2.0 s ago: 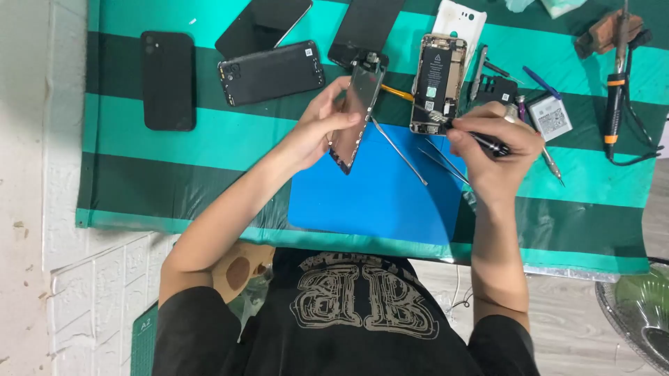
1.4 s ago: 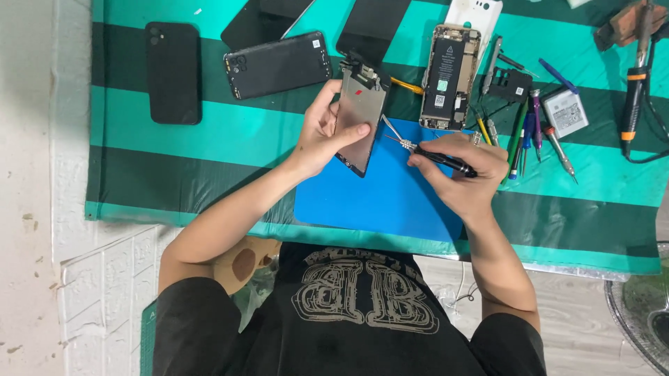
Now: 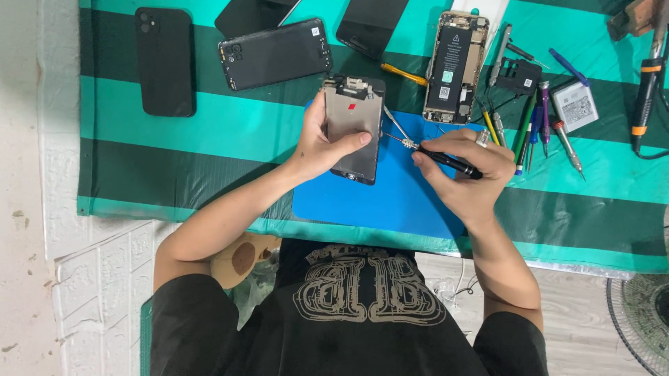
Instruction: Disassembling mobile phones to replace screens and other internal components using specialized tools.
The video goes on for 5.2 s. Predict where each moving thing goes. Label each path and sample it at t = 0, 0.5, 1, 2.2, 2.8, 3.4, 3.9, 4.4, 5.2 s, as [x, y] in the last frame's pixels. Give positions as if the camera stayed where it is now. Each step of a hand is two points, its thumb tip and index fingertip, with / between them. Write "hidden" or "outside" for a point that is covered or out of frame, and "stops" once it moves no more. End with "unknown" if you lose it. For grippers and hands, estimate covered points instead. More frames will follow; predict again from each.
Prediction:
phone screen assembly with metal backplate: [353, 129] [353, 134] [354, 133] [355, 130] [357, 129] [355, 128] [342, 117] [284, 119] [283, 159]
black precision screwdriver: [437, 157] [438, 159] [437, 158] [440, 143] [440, 143] [440, 141] [441, 140] [392, 137] [354, 130]
left hand: [368, 136]/[355, 100] [386, 159]/[375, 118] [382, 160]/[373, 121] [380, 145]/[370, 111] [389, 149]/[374, 110] [388, 143]/[374, 106] [368, 128]/[352, 96] [304, 116]/[310, 114] [315, 169]/[318, 103]
right hand: [416, 149]/[424, 147] [411, 155]/[422, 151] [411, 155]/[420, 150] [429, 134]/[430, 116] [445, 125]/[438, 111] [432, 133]/[435, 118] [436, 131]/[438, 119] [379, 135]/[380, 130] [347, 129]/[343, 123]

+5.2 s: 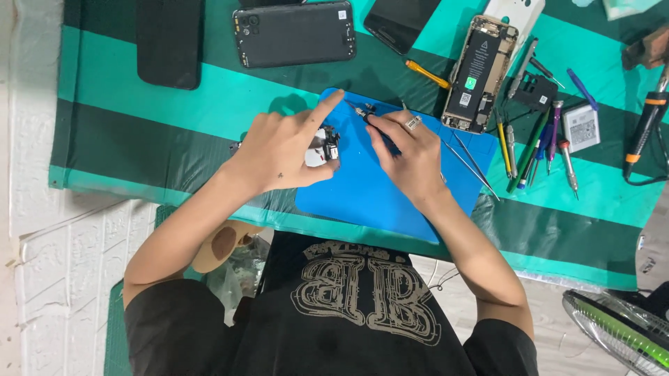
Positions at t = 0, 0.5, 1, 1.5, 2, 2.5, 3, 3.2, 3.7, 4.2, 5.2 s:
phone screen assembly with metal backplate: [298, 149] [302, 149] [304, 148] [292, 153] [339, 125] [396, 87] [390, 100] [391, 101] [393, 99] [392, 99] [392, 90]
black precision screwdriver: [376, 127] [376, 127] [390, 131] [420, 128] [478, 129] [482, 169] [463, 183] [461, 184] [461, 176] [456, 171] [463, 155]
left hand: [329, 163]/[342, 94] [352, 166]/[345, 100] [347, 165]/[343, 98] [322, 142]/[326, 116] [341, 128]/[339, 55] [394, 85]/[398, 32] [381, 146]/[391, 36] [387, 150]/[390, 31] [394, 148]/[385, 24] [394, 142]/[384, 24] [402, 122]/[373, 14]
right hand: [369, 126]/[367, 120] [365, 125]/[364, 117] [380, 127]/[378, 120] [404, 121]/[406, 118] [458, 131]/[474, 120] [452, 161]/[467, 160] [434, 177]/[451, 173] [431, 179]/[449, 173] [433, 170]/[449, 168] [431, 164]/[445, 159] [445, 144]/[458, 128]

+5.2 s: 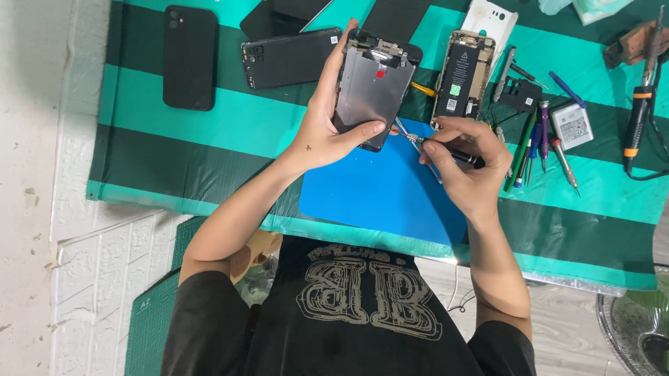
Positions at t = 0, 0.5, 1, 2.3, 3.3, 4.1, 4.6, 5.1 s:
right hand: [426, 140]/[437, 125] [426, 141]/[451, 103] [441, 127]/[441, 113] [449, 126]/[443, 112] [444, 128]/[448, 115] [447, 125]/[449, 115] stops

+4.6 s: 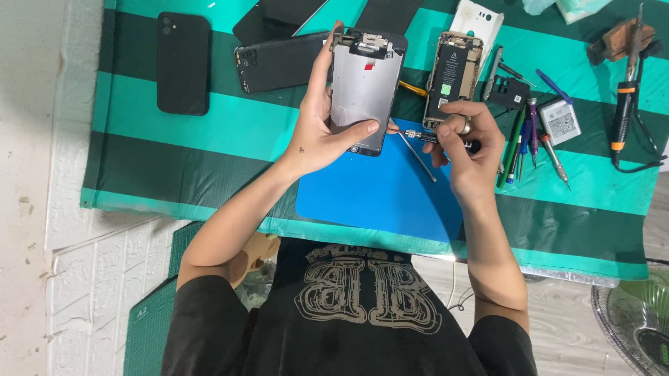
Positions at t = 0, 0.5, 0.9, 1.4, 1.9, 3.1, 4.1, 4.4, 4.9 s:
phone screen assembly with metal backplate: [363, 94] [364, 93] [362, 92] [362, 92] [364, 92] [294, 80] [291, 163] stops
black precision screwdriver: [438, 140] [438, 139] [434, 143] [437, 140] [436, 140] [416, 132] [362, 135] [363, 136] [379, 139]
left hand: [375, 123]/[333, 38] [375, 119]/[335, 37] [373, 118]/[333, 38] [373, 117]/[335, 40] [375, 118]/[337, 37] [264, 44]/[298, 41] [321, 139]/[331, 113] [324, 141]/[332, 116] [317, 136]/[329, 113]
right hand: [442, 123]/[443, 113] [440, 122]/[442, 114] [440, 127]/[442, 116] [435, 144]/[454, 104] [439, 125]/[443, 107] [410, 130]/[413, 123] [353, 132]/[349, 127] [352, 133]/[350, 129] [370, 134]/[367, 127]

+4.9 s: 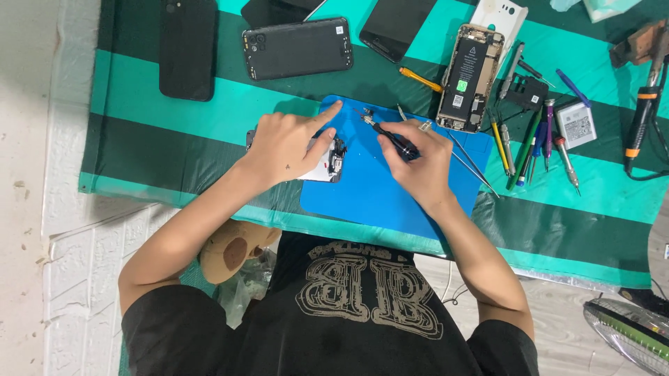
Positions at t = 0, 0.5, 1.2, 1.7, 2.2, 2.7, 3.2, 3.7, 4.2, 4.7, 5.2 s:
phone screen assembly with metal backplate: [298, 157] [338, 107] [381, 82] [381, 89] [380, 89] [377, 88] [377, 90] [380, 91] [380, 92] [373, 75] [373, 74]
black precision screwdriver: [392, 137] [485, 126] [449, 167] [438, 177] [437, 174] [436, 171] [434, 168] [436, 169] [436, 168] [437, 159] [436, 152]
left hand: [327, 131]/[340, 107] [337, 141]/[344, 65] [381, 132]/[375, 34] [378, 149]/[372, 34] [379, 150]/[366, 30] [377, 151]/[364, 29] [378, 153]/[363, 30] [380, 156]/[367, 33] [379, 155]/[367, 34] [388, 138]/[343, 22] [390, 137]/[345, 20]
right hand: [383, 131]/[380, 124] [463, 120]/[474, 117] [426, 163]/[440, 160] [415, 174]/[429, 169] [415, 172]/[427, 166] [414, 170]/[424, 163] [414, 169]/[423, 162] [415, 168]/[426, 162] [415, 169]/[425, 160] [422, 153]/[424, 155] [419, 152]/[442, 120]

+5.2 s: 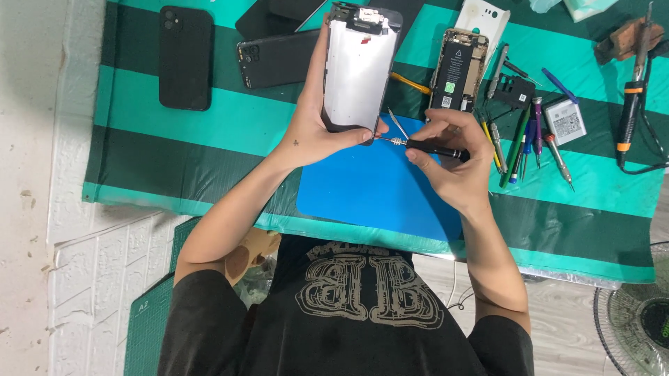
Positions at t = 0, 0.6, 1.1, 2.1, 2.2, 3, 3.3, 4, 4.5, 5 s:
phone screen assembly with metal backplate: [358, 73] [360, 74] [358, 72] [354, 74] [356, 74] [349, 66] [342, 73] [354, 197] stops
black precision screwdriver: [424, 147] [427, 145] [428, 144] [426, 142] [427, 142] [435, 137] [451, 130] [453, 123] [434, 137] [434, 133]
left hand: [377, 133]/[328, 23] [379, 133]/[328, 23] [377, 133]/[325, 25] [375, 131]/[322, 25] [376, 132]/[325, 26] [372, 123]/[318, 23] [333, 83]/[333, 35] [368, 174]/[368, 178] [384, 137]/[391, 124] [330, 103]/[329, 104]
right hand: [407, 148]/[428, 116] [437, 123]/[428, 115] [427, 143]/[439, 106] [428, 127]/[426, 120] [424, 131]/[425, 122] [434, 123]/[433, 116] [449, 117]/[445, 118] [452, 112]/[449, 110] [435, 128]/[433, 124] [435, 122]/[433, 125]

